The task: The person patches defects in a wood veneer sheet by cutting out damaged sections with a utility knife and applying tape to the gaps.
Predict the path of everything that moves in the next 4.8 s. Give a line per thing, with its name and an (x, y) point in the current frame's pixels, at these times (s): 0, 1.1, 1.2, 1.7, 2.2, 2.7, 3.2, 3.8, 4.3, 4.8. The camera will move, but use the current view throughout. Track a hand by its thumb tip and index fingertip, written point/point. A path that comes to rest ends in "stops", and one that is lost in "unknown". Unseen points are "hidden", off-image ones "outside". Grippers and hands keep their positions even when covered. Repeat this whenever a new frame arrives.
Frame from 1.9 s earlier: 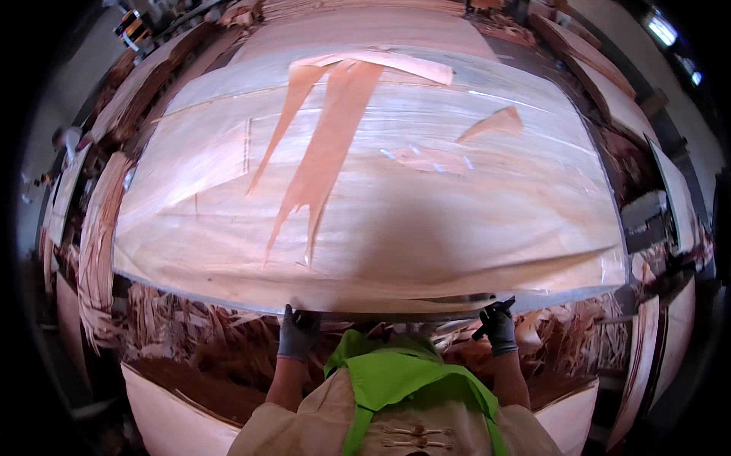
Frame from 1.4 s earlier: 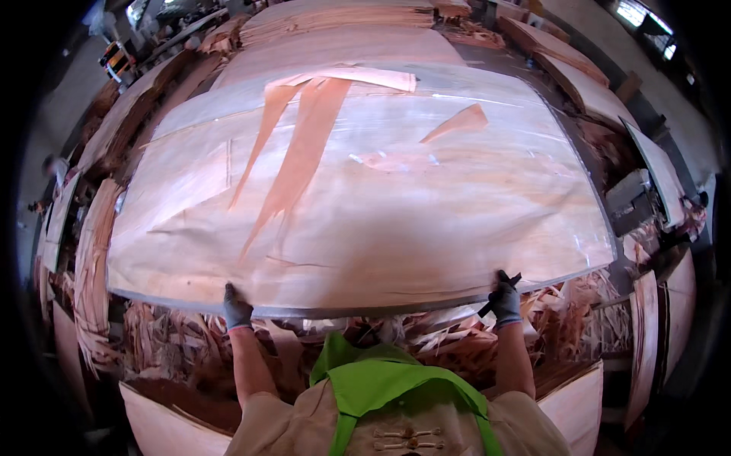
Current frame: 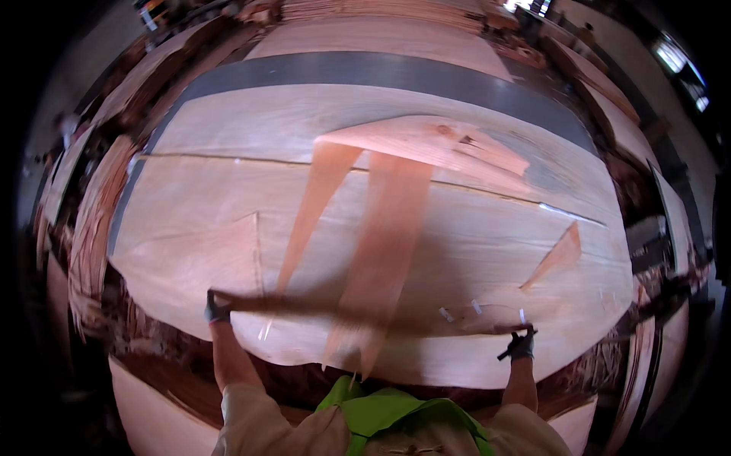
large pale veneer sheet: (371, 222) (411, 235) (410, 234) (380, 215) (357, 216) (402, 239) (394, 231) (311, 224) (365, 232) (414, 230)
black utility knife: (516, 345) (518, 349) (518, 348) (530, 341) (533, 353) (523, 359) (544, 327) (491, 249) (481, 256) (488, 270)
long rectangular veneer patch: (200, 262) (200, 262) (200, 262) (200, 262) (200, 262) (200, 262) (200, 262) (142, 201) (218, 119) (231, 151)
left hand: (205, 289)/(215, 287) (219, 299)/(227, 303) (220, 301)/(227, 302) (225, 307)/(229, 303) (221, 311)/(218, 309) (194, 336)/(199, 337) (203, 350)/(206, 346) (182, 134)/(173, 130) (302, 110)/(278, 100) (376, 176)/(375, 172)
right hand: (532, 324)/(521, 330) (528, 331)/(529, 336) (531, 328)/(527, 333) (544, 320)/(539, 328) (550, 338)/(542, 345) (543, 337)/(533, 344) (539, 317)/(541, 320) (484, 246)/(485, 233) (478, 256)/(482, 245) (473, 265)/(479, 257)

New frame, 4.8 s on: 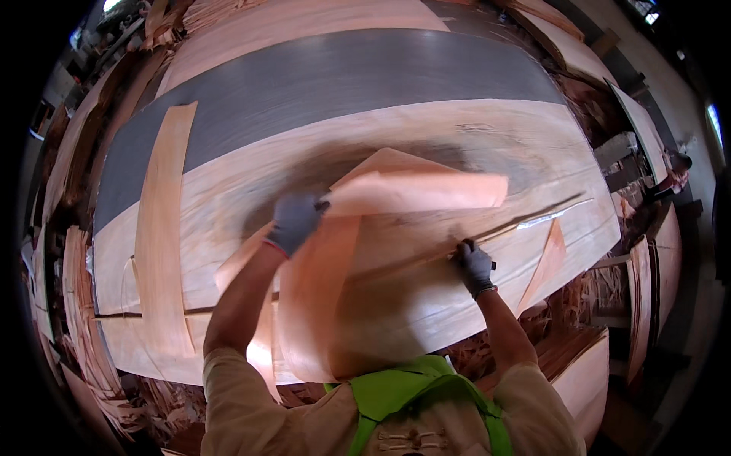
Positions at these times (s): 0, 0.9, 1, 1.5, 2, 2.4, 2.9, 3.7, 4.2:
black utility knife: (474, 258) (515, 260) (533, 248) (538, 258) (520, 212) (558, 250) (556, 274) (510, 283) (461, 318)
forked reddish veneer piece: (343, 217) (519, 154) (513, 184) (494, 234) (484, 228) (523, 245) (519, 247) (540, 259) (450, 278)
left hand: (321, 208)/(318, 202) (522, 192)/(525, 183) (533, 218)/(536, 207) (483, 321)/(486, 294) (406, 284)/(385, 257) (461, 356)/(449, 333) (399, 335)/(378, 312) (371, 267)/(373, 223) (189, 308)/(182, 284)
right hand: (457, 257)/(460, 247) (512, 239)/(500, 232) (536, 226)/(520, 219) (544, 235)/(534, 237) (506, 209)/(500, 196) (550, 250)/(554, 242) (555, 278)/(550, 274) (508, 285)/(504, 275) (459, 327)/(450, 317)

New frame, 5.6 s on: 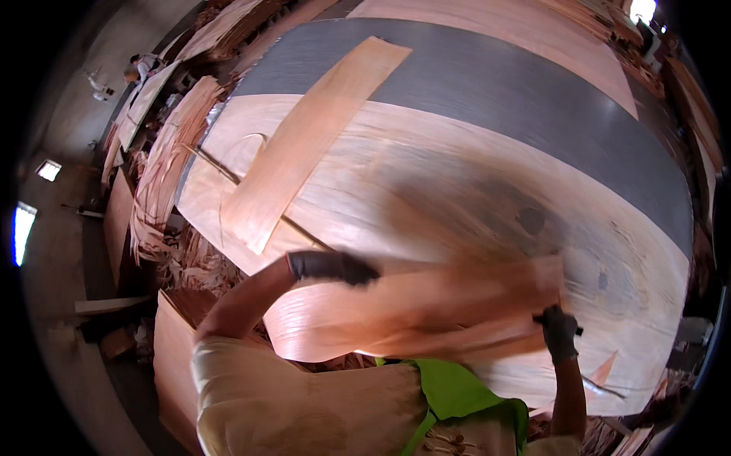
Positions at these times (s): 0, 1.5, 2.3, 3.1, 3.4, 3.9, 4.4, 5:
black utility knife: (557, 324) (550, 314) (624, 301) (648, 299) (626, 313) (620, 325) (629, 300) (508, 194)
forked reddish veneer piece: (423, 310) (450, 352) stops
long rectangular veneer patch: (306, 137) (493, 296) (522, 241) (585, 185) (554, 215) (540, 232) (531, 234) (531, 242)
left hand: (358, 288)/(374, 269) (474, 385)/(481, 379) (404, 192)/(427, 175) (474, 179)/(490, 167) (470, 215)/(479, 206) (475, 245)/(483, 230) (461, 221)/(455, 205) (443, 181)/(440, 170)
right hand: (538, 317)/(545, 318) (590, 280)/(574, 269) (633, 279)/(631, 284) (657, 273)/(656, 282) (634, 291)/(631, 297) (627, 304)/(625, 307) (629, 295)/(629, 289) (515, 202)/(515, 200)

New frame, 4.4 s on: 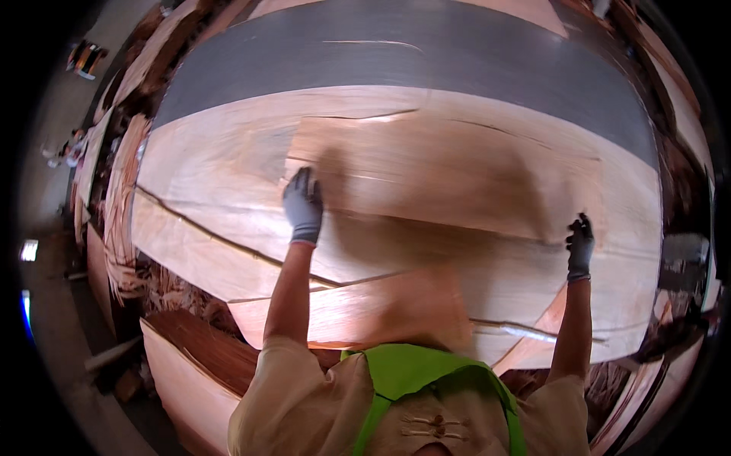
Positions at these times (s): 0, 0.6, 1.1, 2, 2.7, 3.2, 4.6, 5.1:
black utility knife: (578, 230) (373, 141) (318, 133) (443, 133) (477, 137) (584, 211) (326, 133) (355, 188)
long rectangular veneer patch: (440, 177) (455, 189) stops
left hand: (318, 181)/(311, 168) (313, 149)/(308, 139) (317, 149)/(308, 136) (338, 142)/(330, 123) (432, 140)/(429, 118) (432, 139)/(431, 117) (324, 153)/(313, 131) (327, 161)/(318, 138)
right hand: (576, 224)/(576, 218) (382, 147)/(384, 145) (325, 134)/(329, 136) (454, 136)/(455, 133) (489, 143)/(489, 145) (590, 216)/(589, 220) (324, 141)/(330, 139) (359, 200)/(358, 190)

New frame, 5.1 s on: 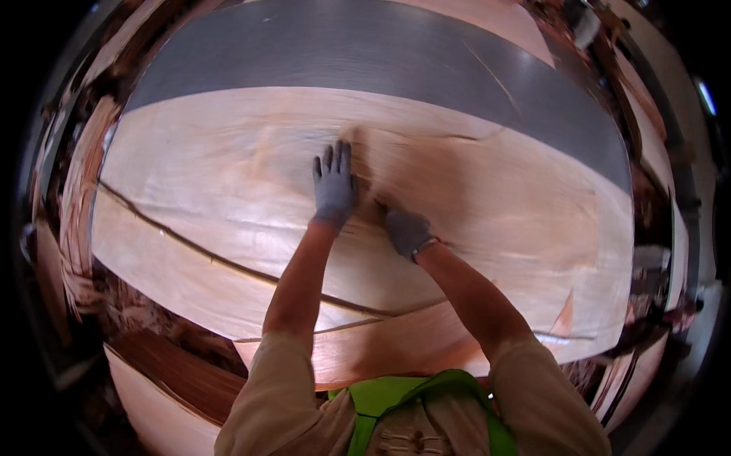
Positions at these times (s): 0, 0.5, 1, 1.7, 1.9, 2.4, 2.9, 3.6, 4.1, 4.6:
black utility knife: (384, 209) (434, 229) (512, 247) (529, 248) (541, 248) (576, 236) (594, 235) (584, 191) (665, 201) (488, 382)
bunch of veneer trimmings: hidden hidden hidden hidden hidden hidden (585, 240) (581, 199) (663, 202) (547, 292)
left hand: (355, 178)/(347, 150) (364, 213)/(378, 190) (375, 210)/(386, 186) (481, 233)/(489, 206) (481, 234)/(490, 207) unknown
right hand: (390, 222)/(386, 211) (444, 235)/(436, 228) (520, 253)/(519, 249) (537, 249)/(531, 244) (551, 250)/(544, 246) (580, 242)/(575, 239) (597, 239)/(596, 237) (579, 199)/(582, 194) (656, 194)/(659, 191) (509, 345)/(516, 342)

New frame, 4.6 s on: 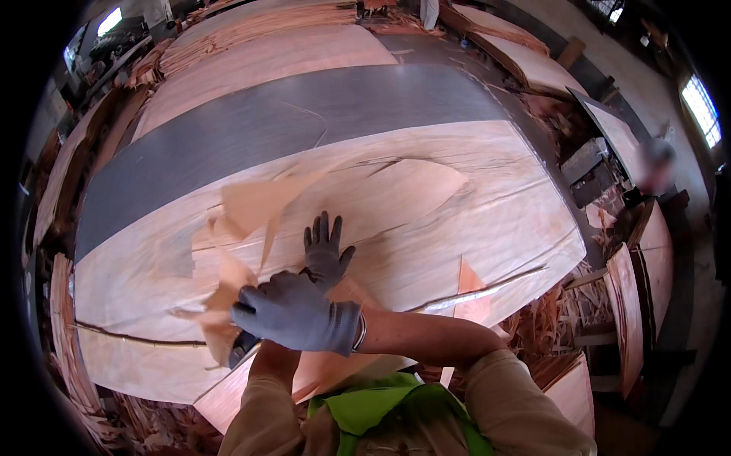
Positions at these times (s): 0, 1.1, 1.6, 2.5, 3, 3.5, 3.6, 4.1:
black utility knife: (242, 345) (432, 379) (455, 372) (500, 384) (515, 411) (488, 410) (494, 397) (470, 387)
triangular veneer scrap: (469, 294) (469, 294) (458, 317) (495, 336) (509, 375) (487, 389) (480, 389) hidden
bunch of veneer trimmings: (240, 256) (245, 326) (228, 303) (225, 400) stops
white perforated tape strip: hidden (418, 399) (418, 399) (418, 399) (451, 387) (442, 370) (443, 368) (442, 347)
left hand: (352, 248)/(337, 217) (268, 364)/(238, 343) (219, 312)/(206, 292) (413, 406)/(409, 402) (467, 361)/(470, 360) (457, 321)/(461, 315) stops
right hand: (254, 313)/(256, 308) (424, 379)/(421, 377) (446, 371)/(449, 370) (493, 378)/(489, 379) (512, 403)/(508, 403) (493, 402)/(492, 402) (491, 399)/(491, 395) (461, 391)/(454, 396)

